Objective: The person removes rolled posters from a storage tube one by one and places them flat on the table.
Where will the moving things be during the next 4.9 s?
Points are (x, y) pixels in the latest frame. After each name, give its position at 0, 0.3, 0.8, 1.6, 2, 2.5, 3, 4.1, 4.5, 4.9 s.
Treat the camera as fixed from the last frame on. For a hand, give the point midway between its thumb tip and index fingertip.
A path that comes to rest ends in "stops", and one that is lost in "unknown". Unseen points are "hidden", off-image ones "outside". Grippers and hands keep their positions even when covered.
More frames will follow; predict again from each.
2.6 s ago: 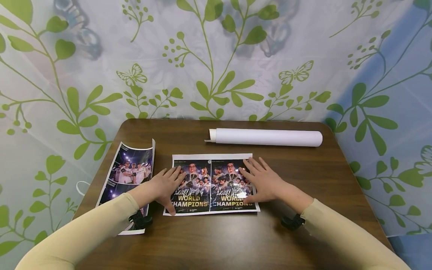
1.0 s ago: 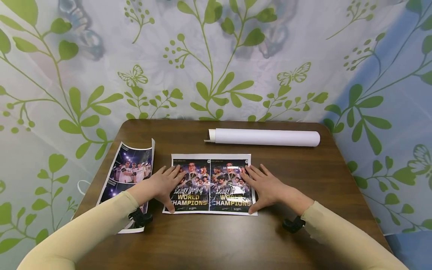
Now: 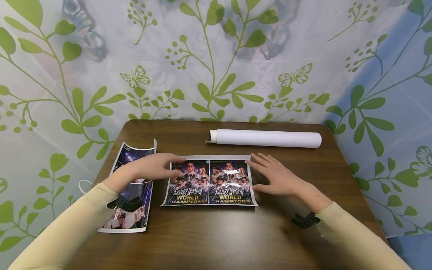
left hand: (187, 167) (187, 147) (189, 127) (204, 128) (205, 129) (207, 131) (212, 133) stops
right hand: (254, 174) (258, 160) (258, 142) (253, 135) (253, 135) (254, 136) (263, 136) stops

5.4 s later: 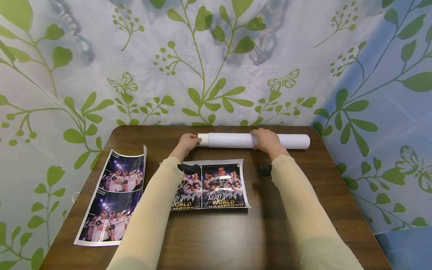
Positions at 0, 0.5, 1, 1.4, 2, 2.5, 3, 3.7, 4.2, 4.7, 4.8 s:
left hand: (203, 138) (200, 137) (198, 140) (198, 141) (196, 139) (194, 139) (192, 139) (189, 139) stops

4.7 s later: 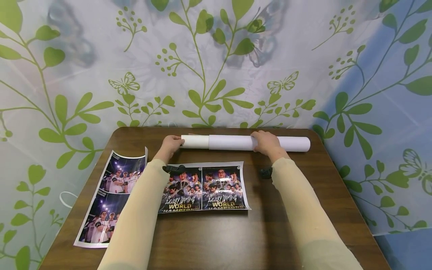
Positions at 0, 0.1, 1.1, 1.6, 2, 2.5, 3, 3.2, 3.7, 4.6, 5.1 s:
left hand: (185, 139) (185, 140) (182, 139) (180, 139) (180, 139) (179, 140) (178, 139) (178, 139) (176, 138) stops

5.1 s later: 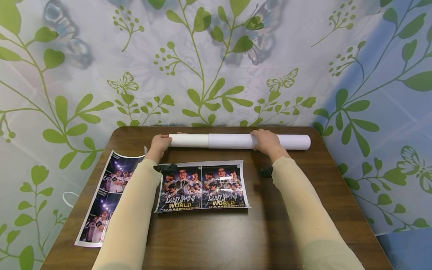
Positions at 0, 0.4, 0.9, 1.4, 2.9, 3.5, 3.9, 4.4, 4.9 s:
left hand: (172, 138) (173, 138) (173, 138) (171, 137) (166, 137) (163, 137) (162, 137) (160, 137) (159, 136)

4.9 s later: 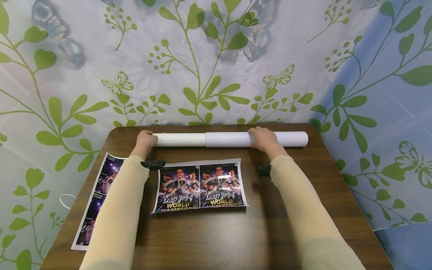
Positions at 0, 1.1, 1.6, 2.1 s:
left hand: (156, 136) (154, 135) (152, 136) (147, 137)

